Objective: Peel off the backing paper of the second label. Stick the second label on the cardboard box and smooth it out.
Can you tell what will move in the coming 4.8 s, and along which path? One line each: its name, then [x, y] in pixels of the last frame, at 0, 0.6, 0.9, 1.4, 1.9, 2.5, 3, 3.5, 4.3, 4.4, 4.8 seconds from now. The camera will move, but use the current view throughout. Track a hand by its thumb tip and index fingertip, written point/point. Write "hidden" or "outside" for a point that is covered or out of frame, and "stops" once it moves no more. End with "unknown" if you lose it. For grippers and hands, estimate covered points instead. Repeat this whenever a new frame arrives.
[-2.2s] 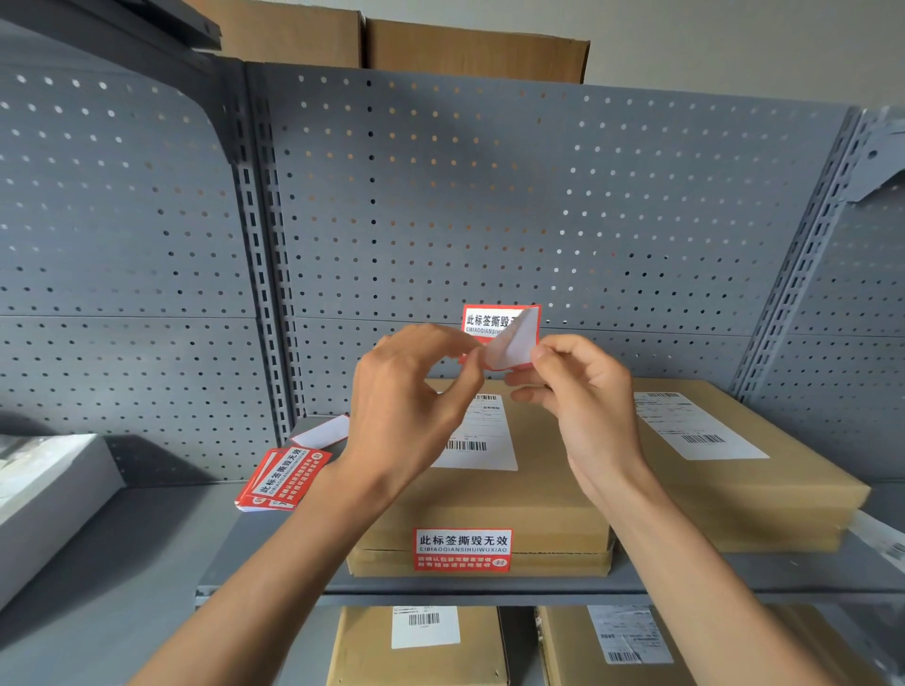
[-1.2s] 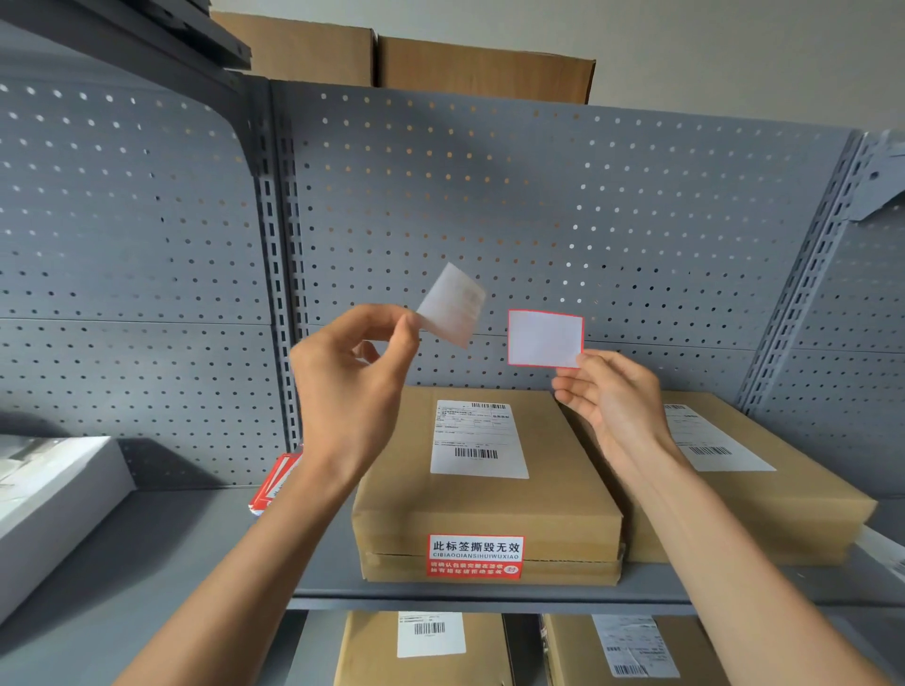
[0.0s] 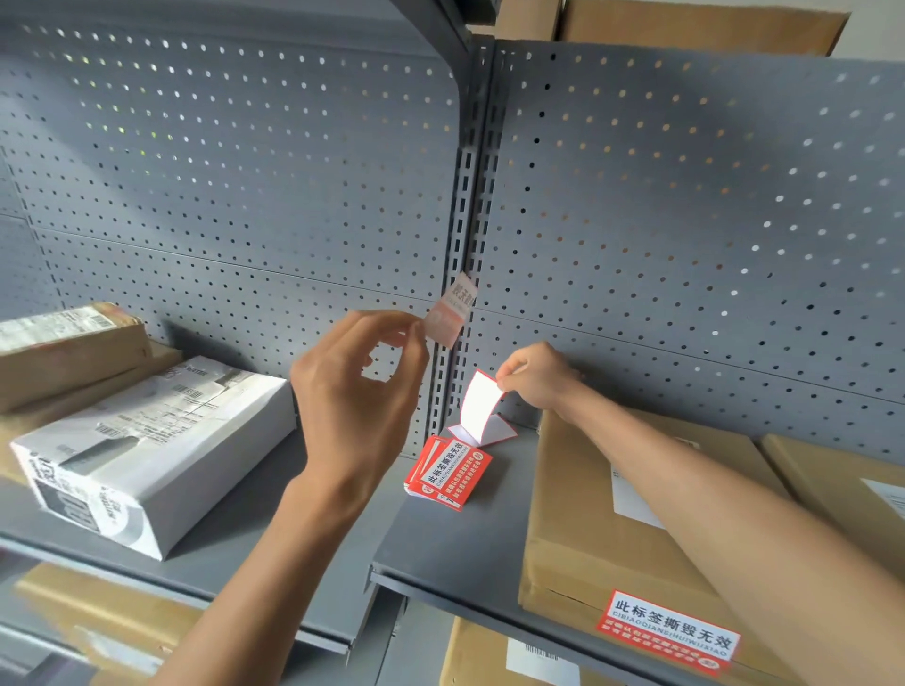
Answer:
red and white label: [451, 311] [468, 320] [489, 318] [619, 349] [731, 373] [770, 417] [752, 450] [752, 445] [761, 413] [759, 414] [771, 443]
white backing paper with red border: [479, 406] [484, 430] stops
brown cardboard box: [643, 530] [643, 530] [643, 530] [643, 530] [643, 530] [643, 530] [652, 528] [653, 515] [665, 441] [664, 440] [667, 453]
left hand: [399, 327]/[407, 331] [412, 332]/[423, 339] [444, 331]/[455, 337] [614, 383]/[612, 387] [735, 425]/[718, 421] [584, 449]/[557, 411] [574, 447]/[565, 457] [581, 451]/[572, 463] [578, 444]/[567, 350] [580, 450]/[568, 351] [574, 469]/[557, 370]
right hand: [505, 385]/[499, 389] [534, 391]/[524, 394] [544, 360]/[536, 364] [678, 355]/[633, 364] [793, 389]/[776, 392] [832, 428]/[826, 433] [806, 462]/[799, 468] [808, 456]/[794, 460] [821, 428]/[806, 435] [820, 429]/[803, 436] [835, 461]/[814, 464]

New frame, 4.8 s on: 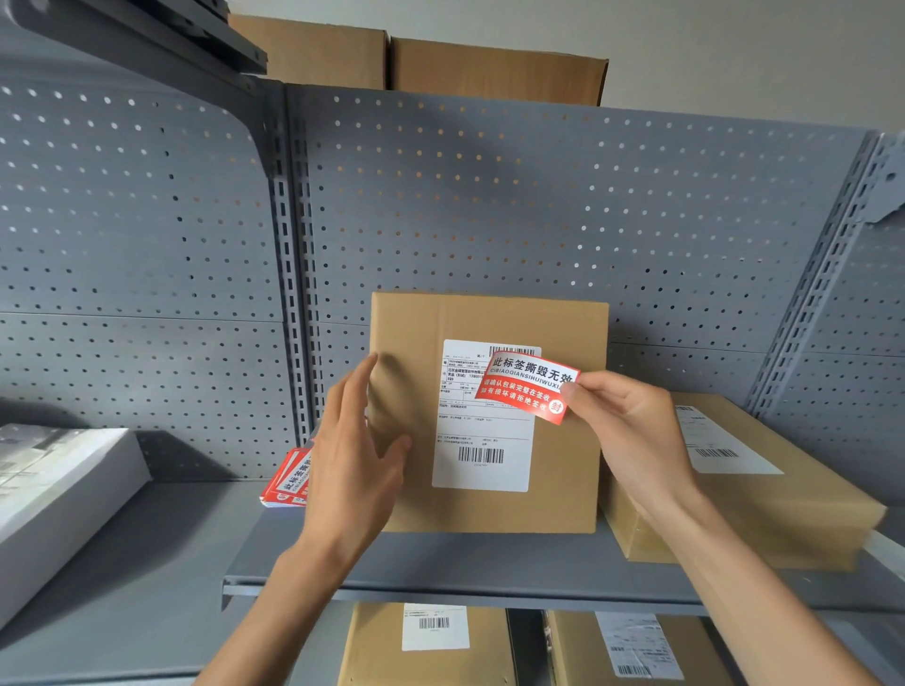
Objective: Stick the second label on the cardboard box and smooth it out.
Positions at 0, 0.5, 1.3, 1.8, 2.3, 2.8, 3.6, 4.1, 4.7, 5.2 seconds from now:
red and white label: [527, 385] [547, 374] [534, 305] [539, 300] [565, 324] [603, 382] [554, 505] [532, 556] [533, 568] [529, 557]
brown cardboard box: [486, 414] [487, 418] [486, 398] [488, 391] [496, 397] [504, 410] [496, 472] [493, 503] [497, 508] [504, 494]
left hand: [401, 442]/[369, 359] [411, 454]/[359, 374] [422, 382]/[389, 324] [421, 403]/[369, 311] [420, 367]/[387, 337] [397, 396]/[385, 371] [389, 536]/[365, 467] [383, 572]/[368, 502] [393, 568]/[373, 502] [462, 558]/[457, 478]
right hand: [566, 388]/[553, 393] [588, 377]/[578, 379] [571, 313]/[562, 316] [580, 307]/[567, 311] [609, 332]/[597, 338] [651, 385]/[640, 394] [600, 509]/[589, 515] [574, 559]/[564, 569] [576, 587]/[568, 590] [573, 576]/[569, 579]

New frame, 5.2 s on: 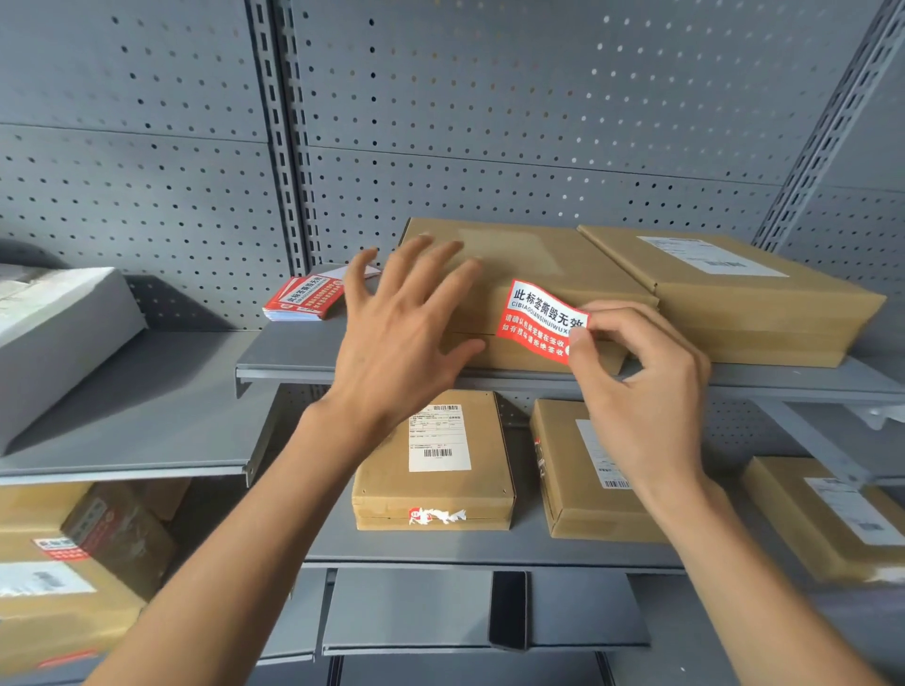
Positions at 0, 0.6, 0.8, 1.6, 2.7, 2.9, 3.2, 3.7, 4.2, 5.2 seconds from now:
brown cardboard box: [516, 290] [516, 290] [516, 290] [503, 275] stops
right hand: [586, 333]/[581, 336] [559, 342]/[564, 350] [557, 349]/[566, 362] [589, 312]/[612, 284] [567, 320]/[572, 317] [572, 316]/[575, 310] [572, 315]/[575, 309] [555, 320]/[559, 320] [535, 331]/[538, 337] [554, 321]/[552, 308]

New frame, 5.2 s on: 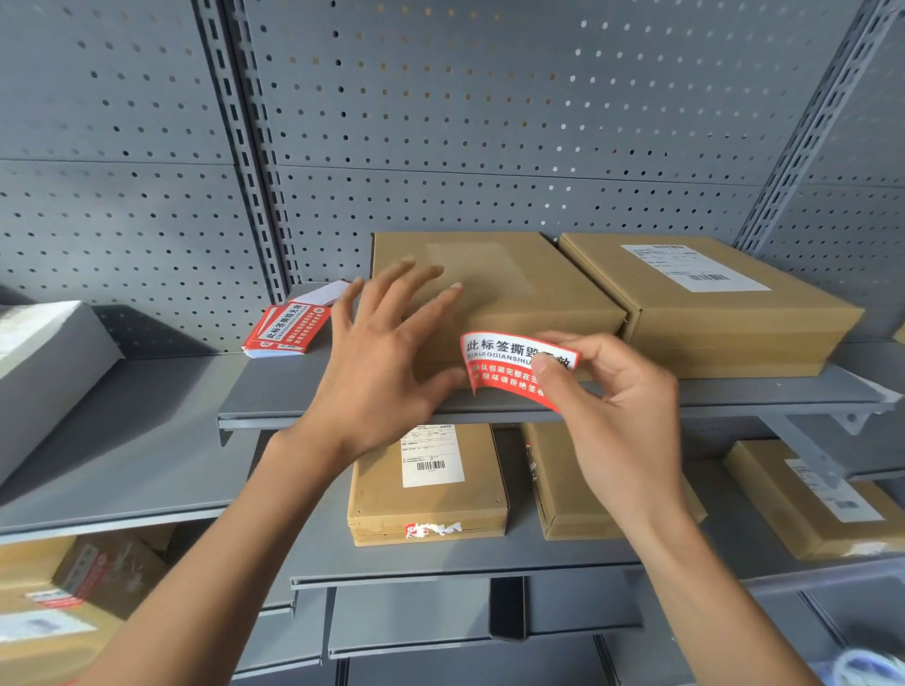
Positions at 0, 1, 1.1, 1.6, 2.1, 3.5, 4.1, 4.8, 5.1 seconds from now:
red and white label: [516, 366] [504, 378] [502, 379] [503, 360] [501, 359] [492, 358] stops
left hand: [462, 367]/[455, 297] [456, 370]/[456, 386] [453, 372]/[454, 391] [456, 358]/[463, 375] [457, 349]/[449, 364] [448, 348]/[436, 363] [442, 347]/[437, 351] [462, 377]/[462, 360] [446, 369]/[455, 362]
right hand: [540, 366]/[538, 356] [526, 372]/[522, 370] [531, 372]/[524, 372] [543, 360]/[537, 367] [539, 358]/[541, 372] [530, 353]/[541, 375] [535, 356]/[554, 375] [533, 372]/[535, 341] [547, 363]/[534, 344]

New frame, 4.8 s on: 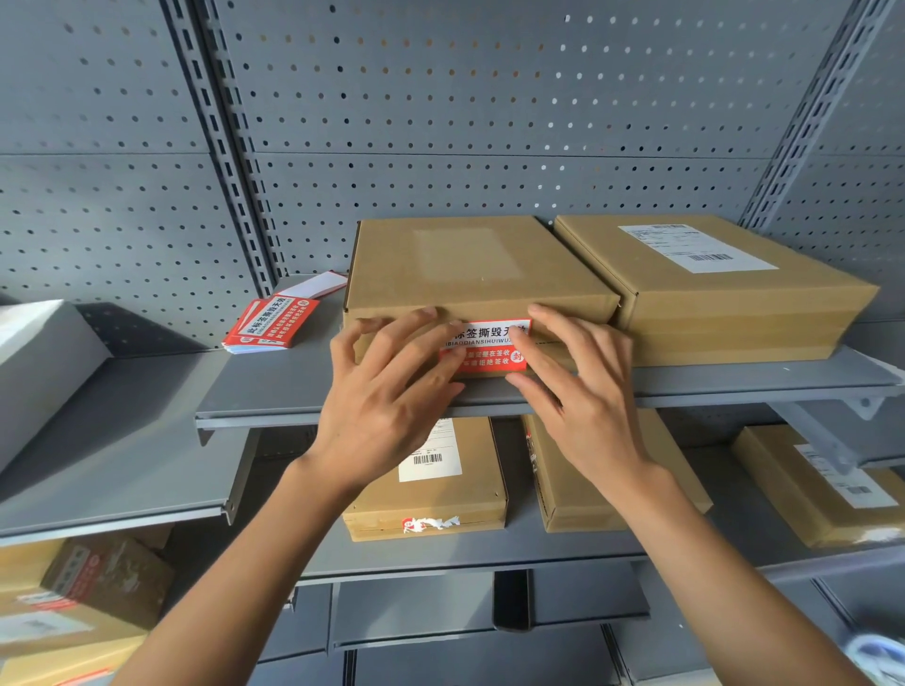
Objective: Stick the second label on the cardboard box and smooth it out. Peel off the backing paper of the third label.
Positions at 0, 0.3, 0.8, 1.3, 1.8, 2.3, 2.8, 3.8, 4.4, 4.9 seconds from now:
red and white label: [485, 347] [482, 347] [479, 346] [473, 341] [475, 344] [477, 344] [455, 346] stops
red and white label: [271, 320] [271, 320] [271, 320] [271, 320] [271, 320] [271, 320] [271, 320] [268, 316] [269, 313] [248, 264]
left hand: [448, 369]/[448, 351] [431, 361]/[441, 353] [428, 363]/[442, 357] [446, 355]/[456, 354] [431, 354]/[437, 354] [430, 355]/[435, 358] [268, 326]/[264, 310] [272, 337]/[263, 351] [265, 330]/[265, 349] [249, 310]/[252, 297]
right hand: [524, 361]/[525, 330] [538, 352]/[524, 332] [541, 349]/[522, 334] [498, 345]/[486, 331] [523, 341]/[515, 332] [530, 347]/[527, 336] [333, 243]/[331, 229] [288, 305]/[308, 299] [296, 293]/[305, 296] [286, 248]/[283, 249]

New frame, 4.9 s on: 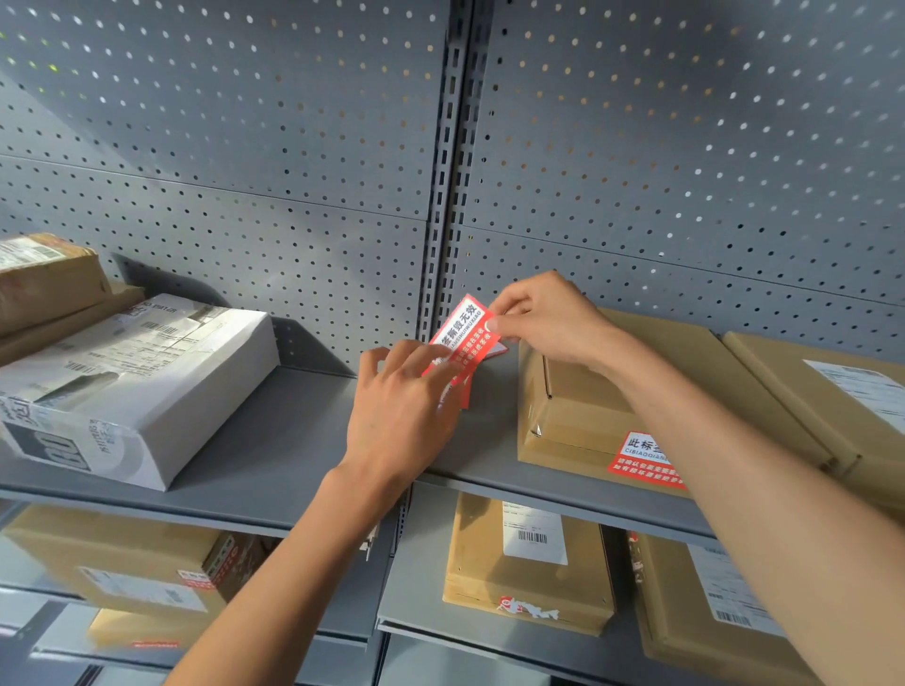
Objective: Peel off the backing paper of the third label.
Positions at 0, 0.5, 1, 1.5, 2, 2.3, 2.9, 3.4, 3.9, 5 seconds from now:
red and white label: [464, 334] [680, 285] outside outside outside outside outside outside outside [869, 265]
white backing paper with red border: hidden hidden hidden hidden hidden hidden hidden hidden outside [863, 302]
left hand: [456, 376]/[458, 363] [628, 285]/[596, 244] [872, 304]/[863, 274] outside outside outside outside outside outside [773, 258]/[801, 267]
right hand: [495, 325]/[492, 325] [725, 308]/[721, 301] outside outside outside outside outside outside outside outside/[899, 320]

